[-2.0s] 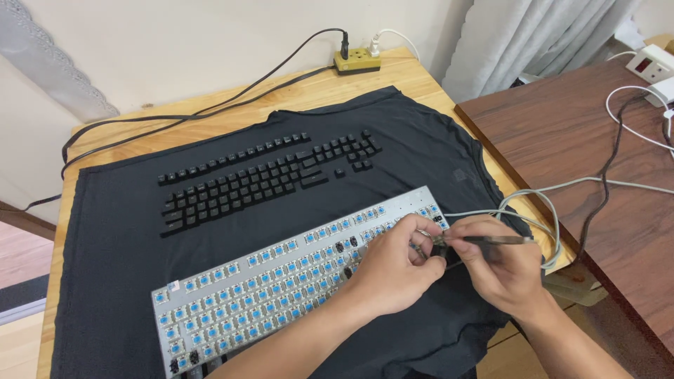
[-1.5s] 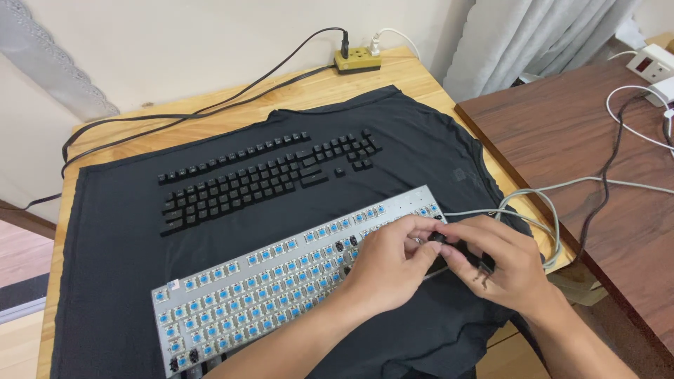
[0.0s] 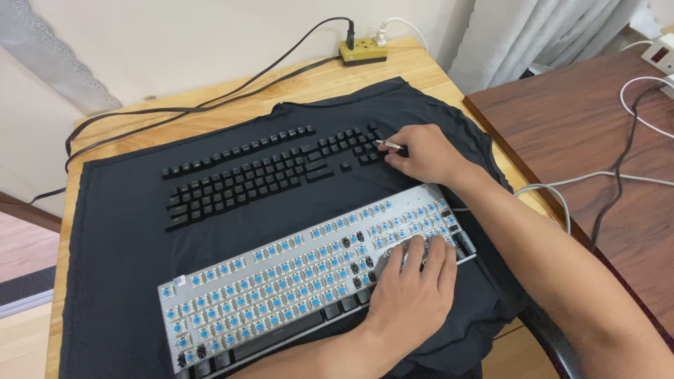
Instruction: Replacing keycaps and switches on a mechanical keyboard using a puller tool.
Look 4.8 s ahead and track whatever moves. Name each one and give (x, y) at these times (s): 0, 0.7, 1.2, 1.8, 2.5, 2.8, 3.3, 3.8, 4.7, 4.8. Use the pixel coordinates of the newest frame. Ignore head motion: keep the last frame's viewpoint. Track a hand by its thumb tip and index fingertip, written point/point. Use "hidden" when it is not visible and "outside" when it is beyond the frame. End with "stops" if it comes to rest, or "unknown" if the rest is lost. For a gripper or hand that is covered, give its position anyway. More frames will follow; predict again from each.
black wire keycap puller: (396, 146) (429, 147) (484, 209) (469, 239) (472, 221) stops
left hand: (448, 271)/(447, 246) (444, 265)/(447, 245) (455, 250)/(462, 234) (450, 246)/(461, 235) (457, 240)/(469, 225) (458, 246)/(469, 224) (453, 246)/(470, 223) (461, 238)/(470, 220) (466, 238)/(467, 221) (465, 235)/(466, 214)
right hand: (387, 156)/(382, 150) (414, 167)/(409, 145) (480, 216)/(480, 194) (458, 260)/(495, 273) (450, 254)/(484, 262) (451, 255)/(479, 261) (451, 255)/(462, 249) (453, 255)/(472, 256) (463, 242)/(475, 258) (463, 244)/(470, 255)

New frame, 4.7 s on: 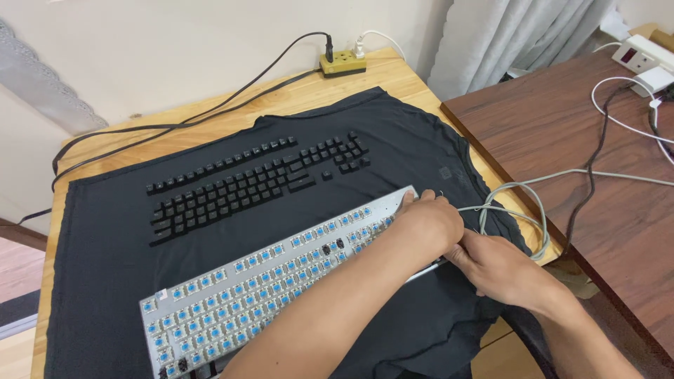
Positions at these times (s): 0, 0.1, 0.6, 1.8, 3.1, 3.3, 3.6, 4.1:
black wire keycap puller: (452, 226) (452, 226) (452, 226) (453, 208) hidden hidden (451, 203) (454, 208)
tall black keycap: hidden hidden hidden (458, 209) (371, 159) stops
left hand: (446, 242)/(447, 225) (444, 238)/(447, 218) (440, 238)/(447, 228) (440, 268)/(431, 229) (429, 273)/(431, 250) (430, 272)/(434, 250) (437, 278)/(448, 253) (435, 264)/(440, 251)
right hand: (440, 246)/(454, 261) (440, 247)/(449, 258) (441, 245)/(454, 262) (459, 221)/(460, 206) (372, 161)/(378, 161) (395, 167)/(398, 151) (447, 215)/(455, 200) (453, 219)/(461, 205)

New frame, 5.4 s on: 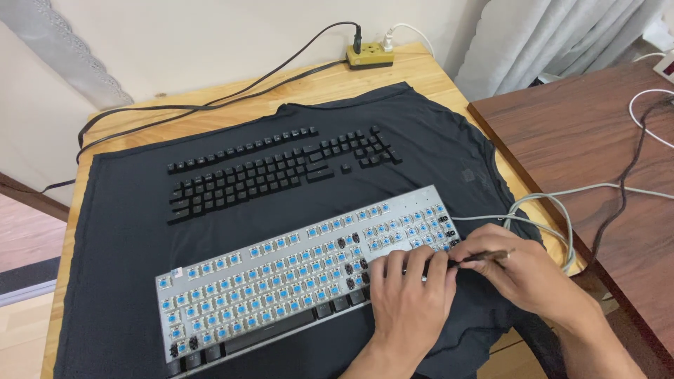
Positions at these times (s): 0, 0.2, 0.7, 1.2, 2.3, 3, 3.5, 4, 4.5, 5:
black wire keycap puller: (482, 256) (483, 254) (484, 261) (525, 252) (495, 259) (518, 275) (484, 275) (480, 230) (404, 163) (402, 158)
small black keycap: (452, 266) (452, 266) (452, 266) (452, 266) (452, 266) (466, 260) (450, 261) (447, 221) (394, 165) (391, 165)
left hand: (453, 264)/(443, 257) (453, 266)/(440, 258) (451, 266)/(437, 255) (450, 268)/(439, 252) (467, 273)/(443, 273) (441, 271)/(444, 260) (439, 266)/(442, 256) (447, 263)/(445, 261) (433, 262)/(443, 263) (431, 262)/(442, 264)
right hand: (467, 261)/(454, 255) (468, 263)/(453, 261) (464, 258)/(451, 258) (493, 251)/(485, 257) (467, 267)/(458, 261) (485, 266)/(498, 277) (451, 277)/(449, 252) (450, 233)/(448, 214) (396, 169)/(391, 161) (395, 171)/(399, 164)

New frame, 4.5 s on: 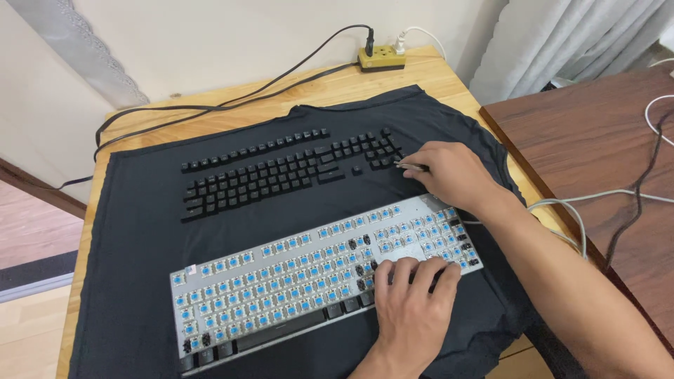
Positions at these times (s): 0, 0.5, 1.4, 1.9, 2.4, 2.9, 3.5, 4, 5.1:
black wire keycap puller: (415, 167) (412, 162) (465, 165) (509, 233) (461, 282) (465, 277) (460, 269) (463, 268) (464, 282)
left hand: (444, 267)/(455, 269) (442, 267)/(453, 269) (432, 274)/(439, 270) (440, 282)/(432, 270) (442, 279)/(432, 268) (445, 281)/(425, 267) (452, 278)/(423, 270) (445, 274)/(426, 266) (437, 276)/(422, 268)
right hand: (407, 173)/(402, 164) (405, 175)/(410, 168) (463, 179)/(445, 162) (495, 249)/(483, 236) (459, 287)/(451, 256) (447, 291)/(456, 265) (448, 283)/(464, 268) (451, 283)/(459, 272) (455, 279)/(436, 259)

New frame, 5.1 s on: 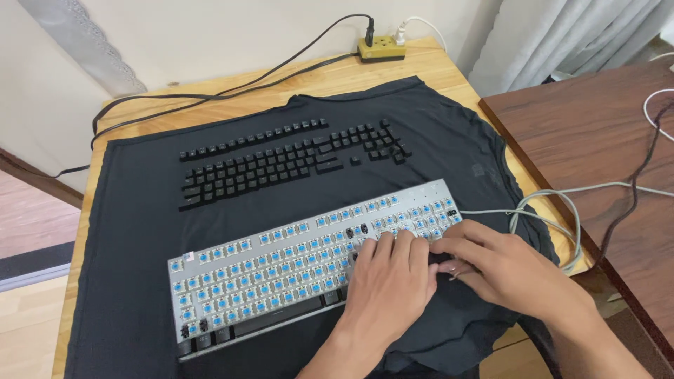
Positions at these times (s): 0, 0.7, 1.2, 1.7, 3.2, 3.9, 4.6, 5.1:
black wire keycap puller: (459, 270) (400, 158) (422, 169) (466, 240) (443, 256) (503, 287) (457, 270) (444, 275)
wide black keycap: (440, 256) (385, 164) stops
small black keycap: hidden hidden (418, 266) (418, 266) (418, 266) (418, 266) (418, 266) (406, 273)
left hand: (433, 263)/(418, 256) (419, 265)/(413, 261) (420, 271)/(413, 259) (423, 271)/(411, 260) (421, 275)/(407, 259) (433, 280)/(412, 256) (421, 269)/(409, 265) (423, 270)/(402, 270)
right hand: (450, 267)/(432, 247) (392, 167)/(386, 160) (427, 181)/(402, 161) (445, 257)/(435, 254) (429, 268)/(421, 262) (458, 291)/(453, 279) (429, 278)/(429, 266) (418, 282)/(419, 268)

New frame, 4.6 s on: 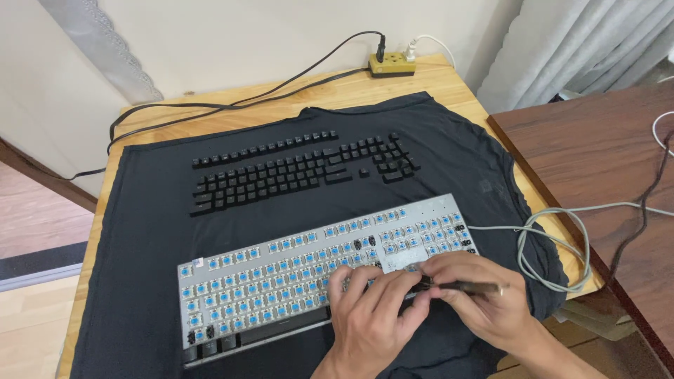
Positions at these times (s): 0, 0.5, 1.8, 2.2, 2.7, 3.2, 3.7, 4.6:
black wire keycap puller: (463, 286) (451, 290) (446, 283) (433, 190) (384, 169) (404, 157) (467, 235) (425, 285)
small black keycap: (422, 283) (412, 288) (411, 278) (410, 186) (376, 178) stops
left hand: (428, 284)/(416, 280) (429, 285)/(408, 284) (407, 279)/(407, 280) (421, 279)/(419, 283) (422, 278)/(415, 285) (420, 282)/(415, 284) (414, 291)/(404, 278) (409, 292)/(398, 281)
right hand: (435, 293)/(436, 281) (424, 297)/(426, 283) (421, 289)/(411, 266) (409, 192)/(405, 181) (380, 180)/(376, 170) (396, 177)/(386, 154) (454, 251)/(446, 241) (418, 292)/(406, 286)

